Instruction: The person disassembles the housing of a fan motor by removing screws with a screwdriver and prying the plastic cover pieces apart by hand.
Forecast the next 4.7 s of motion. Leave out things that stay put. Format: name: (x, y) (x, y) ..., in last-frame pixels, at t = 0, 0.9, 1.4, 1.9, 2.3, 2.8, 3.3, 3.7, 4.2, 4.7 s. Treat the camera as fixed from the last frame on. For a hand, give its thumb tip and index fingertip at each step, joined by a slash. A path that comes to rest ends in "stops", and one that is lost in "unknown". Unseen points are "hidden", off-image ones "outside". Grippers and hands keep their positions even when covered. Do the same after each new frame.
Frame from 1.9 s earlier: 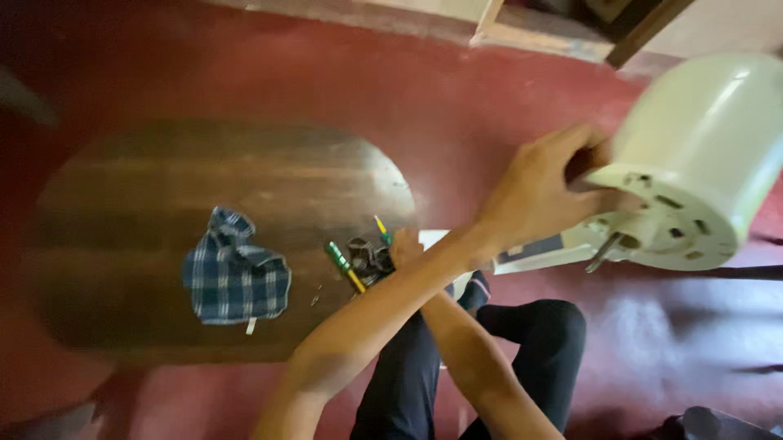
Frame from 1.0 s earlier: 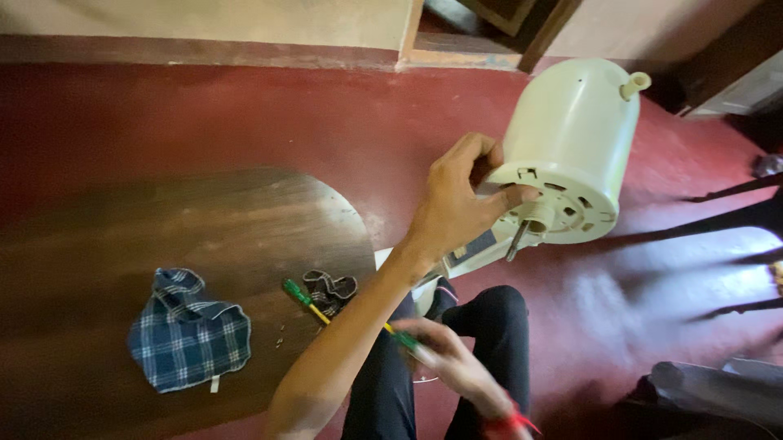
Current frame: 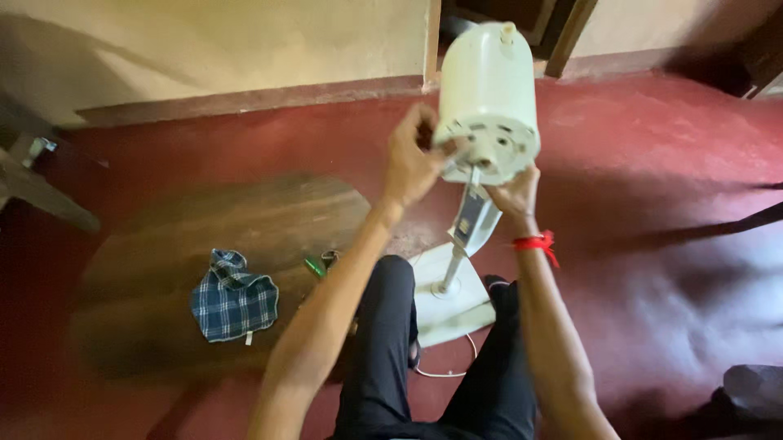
green and yellow screwdriver: (574, 203) (658, 288) (548, 342) (530, 319) (532, 318) (558, 295) (557, 306) (558, 326) (546, 347) (550, 340)
fan with cream motor housing: (487, 98) (504, 136) (495, 137) (509, 156) (511, 153) (510, 148) (506, 156) (517, 152) (508, 160) (504, 160)
round cream motor cover plate: (487, 148) (535, 200) (527, 200) (539, 217) (541, 213) (539, 212) (541, 213) (549, 220) (539, 231) (534, 230)
left hand: (468, 139)/(442, 136) (516, 215)/(470, 210) (506, 216)/(465, 215) (509, 233)/(480, 230) (517, 231)/(481, 229) (510, 225)/(477, 226) (515, 230)/(483, 232) (536, 240)/(487, 234) (526, 256)/(477, 244) (519, 249)/(475, 242)
right hand: (476, 165)/(501, 140) (571, 254)/(584, 239) (530, 368)/(524, 331) (532, 390)/(503, 332) (539, 387)/(506, 332) (603, 370)/(548, 324) (599, 382)/(529, 322) (586, 402)/(530, 331) (528, 388)/(540, 349) (527, 392)/(547, 349)

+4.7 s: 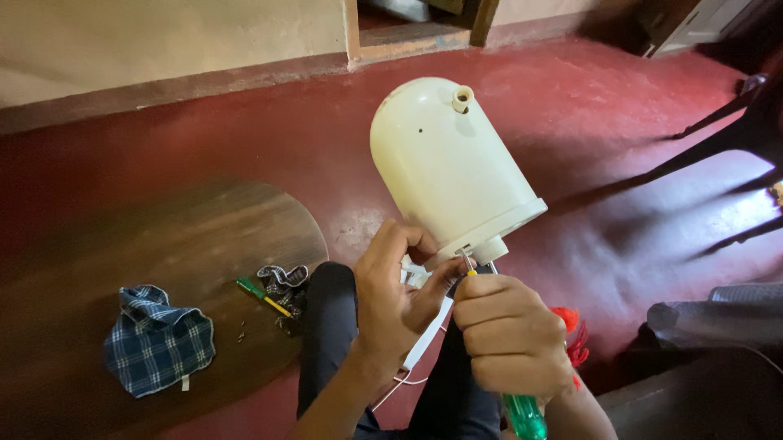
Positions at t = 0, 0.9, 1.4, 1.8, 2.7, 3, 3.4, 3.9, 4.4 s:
green and yellow screwdriver: (503, 356) (497, 352) (497, 355) (495, 355) (498, 358) (504, 358) (516, 347) (512, 331) (562, 315)
fan with cream motor housing: (450, 165) (446, 162) (445, 162) (445, 163) (445, 163) (443, 164) (434, 167) stops
right hand: (480, 414)/(500, 366) (483, 408)/(496, 363) (491, 405)/(496, 365) (484, 403)/(489, 362) (488, 408)/(489, 367) (491, 411)/(492, 364) (467, 395)/(499, 358) (549, 428)/(497, 355) (688, 423)/(552, 334)

